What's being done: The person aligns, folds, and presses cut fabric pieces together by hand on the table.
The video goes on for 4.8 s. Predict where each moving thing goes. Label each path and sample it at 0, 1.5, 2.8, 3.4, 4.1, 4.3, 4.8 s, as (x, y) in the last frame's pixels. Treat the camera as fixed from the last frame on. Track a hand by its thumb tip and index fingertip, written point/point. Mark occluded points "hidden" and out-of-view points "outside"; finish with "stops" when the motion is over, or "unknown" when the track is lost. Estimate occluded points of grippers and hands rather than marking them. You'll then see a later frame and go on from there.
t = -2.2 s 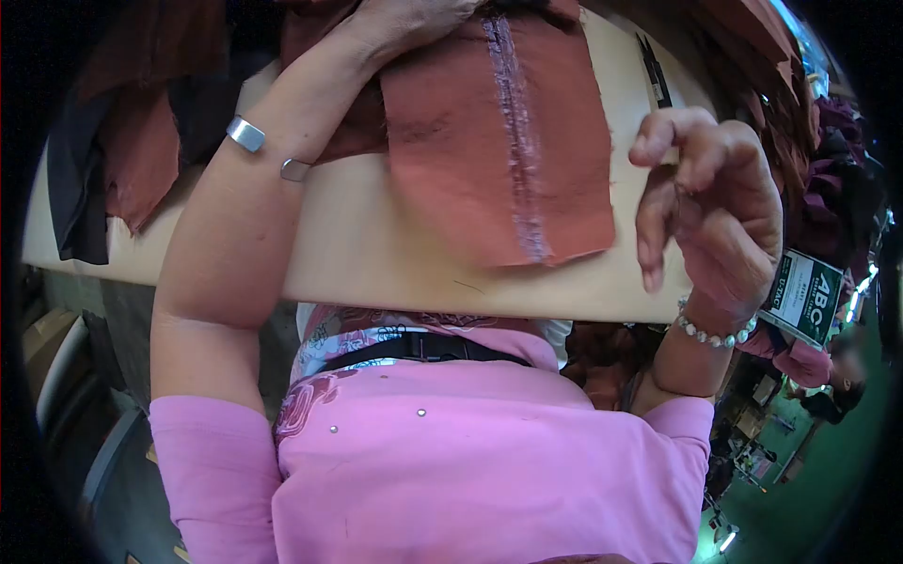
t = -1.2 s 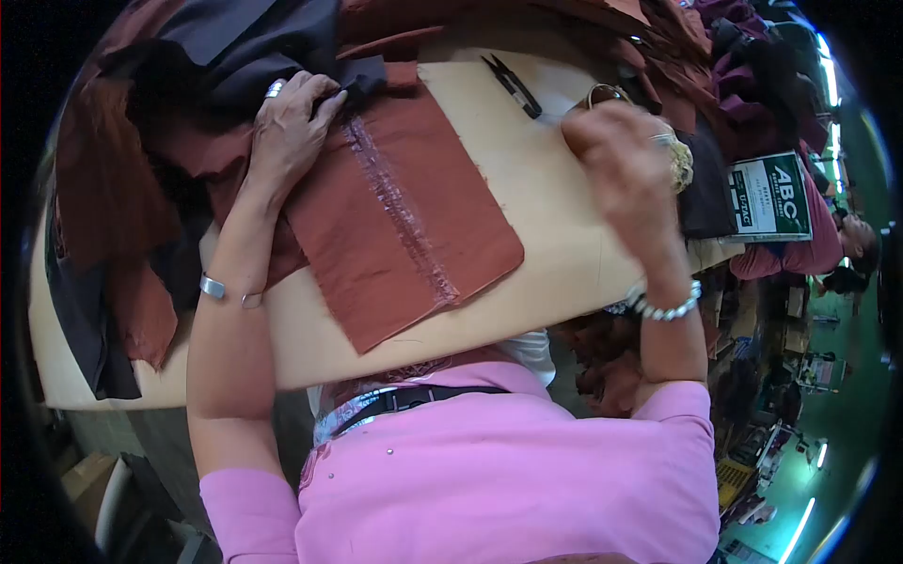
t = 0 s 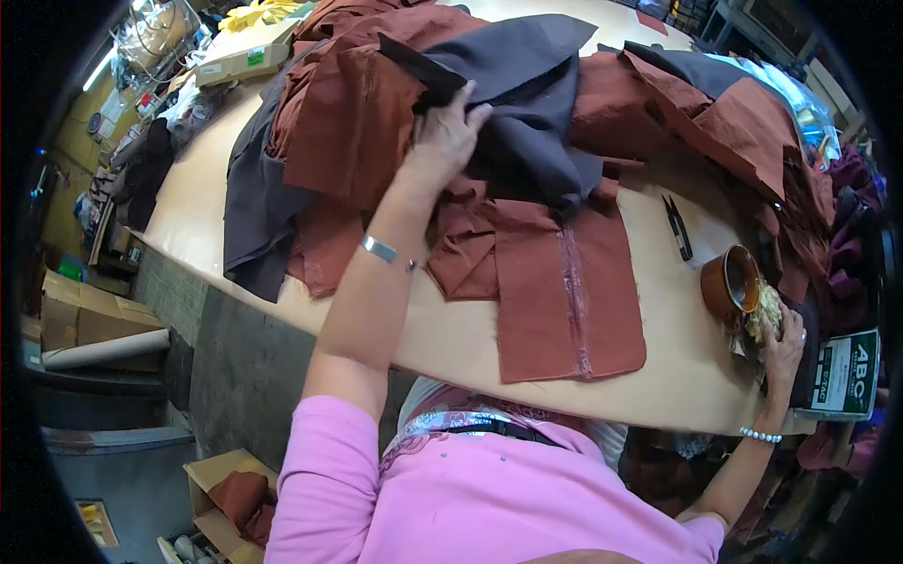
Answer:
rust fabric piece with dark lining: (515, 183) (624, 225) (632, 242) (656, 188) (680, 124) stops
rust fabric piece with dark lining: hidden (425, 82) (350, 140) (506, 161) (482, 257) (475, 243) (478, 195)
left hand: (483, 105)/(468, 86) (477, 99)/(479, 56) (505, 272)/(519, 209) outside (488, 258)/(486, 216) (479, 248)/(476, 225) (447, 145)/(444, 141)
right hand: (767, 320)/(783, 305) (763, 278)/(773, 270) (761, 230)/(782, 218) (709, 213)/(760, 146) (639, 242)/(630, 192) (635, 246)/(628, 195) (624, 275)/(625, 218)

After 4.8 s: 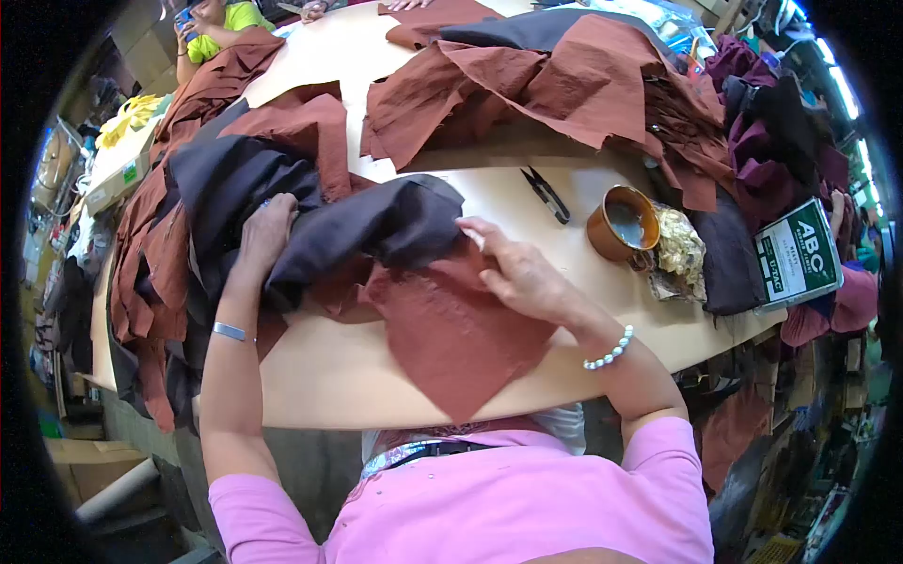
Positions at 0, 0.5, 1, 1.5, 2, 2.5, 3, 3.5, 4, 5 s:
rust fabric piece with dark lining: (346, 240) (363, 241) (350, 247) (342, 268) (340, 248) (338, 252) (334, 248) (333, 239) (334, 240) (339, 232)
left hand: (295, 209)/(291, 207) (353, 195)/(339, 186) (317, 184)/(310, 184) (391, 239)/(381, 205) (315, 204)/(301, 202) (330, 220)/(318, 217) stops
right hand: (490, 269)/(467, 215) (496, 265)/(475, 211) (486, 268)/(464, 221) (491, 263)/(469, 215) (490, 265)/(469, 221) (493, 265)/(466, 226) (492, 267)/(464, 228) (492, 270)/(465, 228) (504, 246)/(491, 208) (757, 290)/(803, 159)

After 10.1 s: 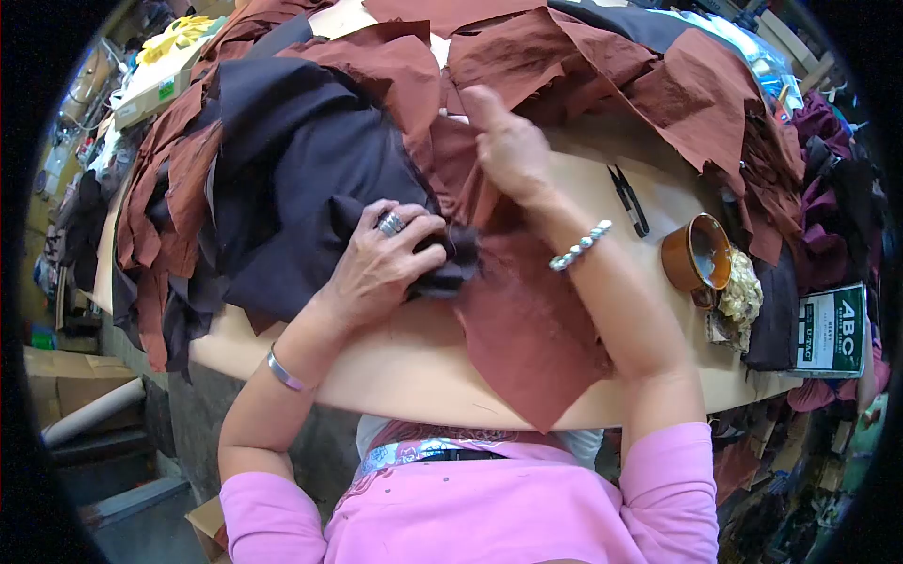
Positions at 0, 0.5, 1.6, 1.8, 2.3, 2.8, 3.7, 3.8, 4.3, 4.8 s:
rust fabric piece with dark lining: (402, 204) (412, 194) (416, 195) (417, 194) (416, 194) (418, 196) (424, 189) stops
left hand: (421, 266)/(438, 255) (405, 236)/(434, 209) (465, 265)/(470, 250) (446, 240)/(443, 224) (474, 256)/(497, 244) (471, 225)/(486, 214) (470, 238)/(483, 226) (473, 238)/(488, 227) (489, 238)/(497, 232) (485, 246)/(501, 239)
right hand: (483, 134)/(474, 90) (523, 198)/(538, 138) (533, 182)/(544, 129) (538, 184)/(548, 132) (528, 191)/(526, 138) (536, 200)/(540, 144) (551, 216)/(550, 164) stops

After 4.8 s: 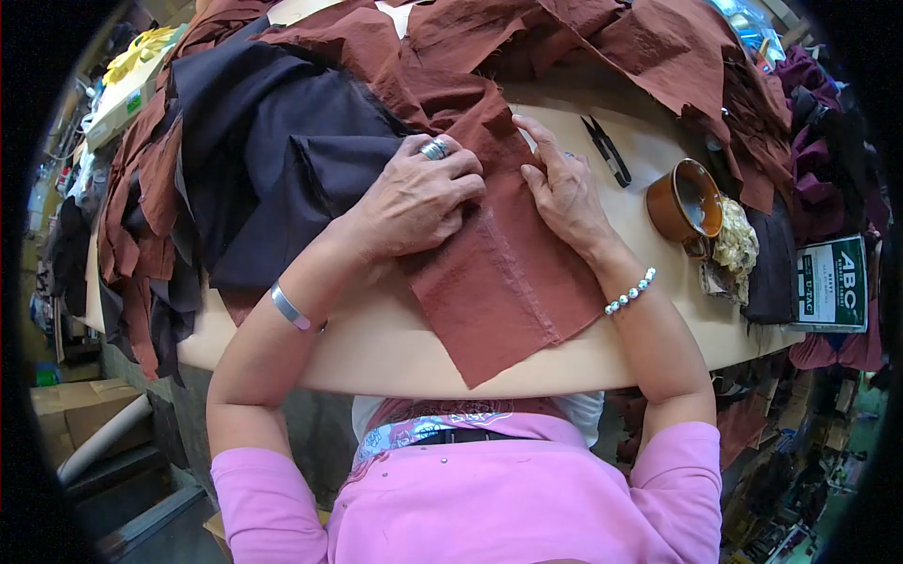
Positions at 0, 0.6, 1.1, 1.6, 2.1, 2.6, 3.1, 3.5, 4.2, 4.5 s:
rust fabric piece with dark lining: (389, 155) (388, 158) (393, 151) (396, 154) (402, 158) stops
left hand: (456, 206)/(472, 198) (457, 215)/(478, 206) (467, 204)/(484, 203) (481, 216)/(494, 216) (492, 231)/(505, 231) (498, 255)/(520, 252) (497, 251)/(514, 250) (517, 267)/(542, 271) (516, 254)/(532, 251) (519, 257)/(535, 254)
right hand: (525, 170)/(519, 117) (527, 178)/(515, 121) (522, 165)/(507, 111) (524, 168)/(508, 116) (522, 167)/(504, 117) (527, 183)/(508, 134) (526, 171)/(503, 127) (519, 167)/(498, 122) (539, 189)/(523, 138) (534, 180)/(516, 134)

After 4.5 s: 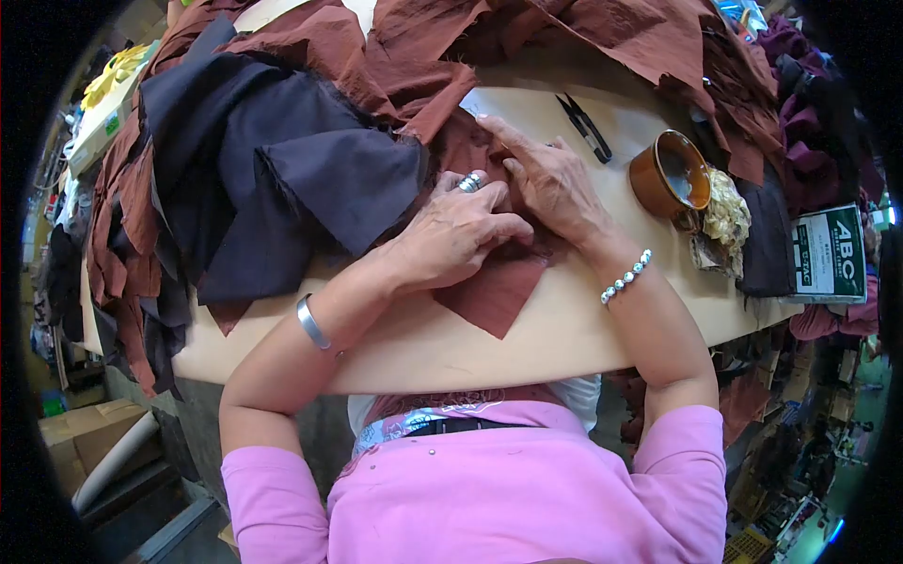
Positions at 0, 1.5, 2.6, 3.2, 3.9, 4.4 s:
left hand: (498, 242)/(514, 238) (488, 281)/(522, 263) (482, 284)/(517, 255) (464, 262)/(492, 234) (457, 255)/(485, 229) (458, 255)/(483, 231)
right hand: (508, 163)/(485, 116) (540, 193)/(524, 141) (536, 181)/(514, 134) (517, 166)/(496, 111) (496, 172)/(485, 107) (532, 263)/(508, 157)

